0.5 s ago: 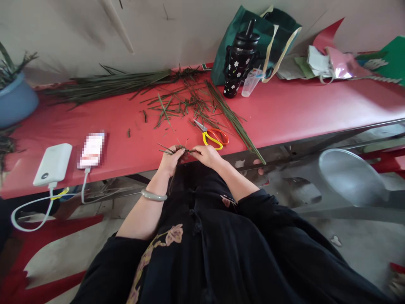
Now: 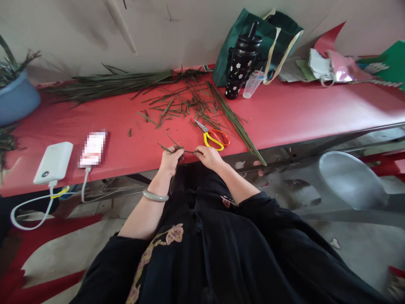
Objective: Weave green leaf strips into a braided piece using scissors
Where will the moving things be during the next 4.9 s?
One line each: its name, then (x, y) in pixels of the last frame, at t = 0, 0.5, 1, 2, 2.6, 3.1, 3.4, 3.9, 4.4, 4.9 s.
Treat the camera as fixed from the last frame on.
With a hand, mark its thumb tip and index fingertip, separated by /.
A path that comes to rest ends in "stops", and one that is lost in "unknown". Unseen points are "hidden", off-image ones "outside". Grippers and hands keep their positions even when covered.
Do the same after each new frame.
right hand: (195, 153)/(193, 154) (188, 150)/(187, 151) (186, 148)/(185, 151) (184, 147)/(185, 152) (185, 151)/(183, 153) (184, 148)/(183, 149) (181, 145)/(182, 146) (183, 144)/(184, 146) (185, 149)/(183, 145) (186, 149)/(185, 148)

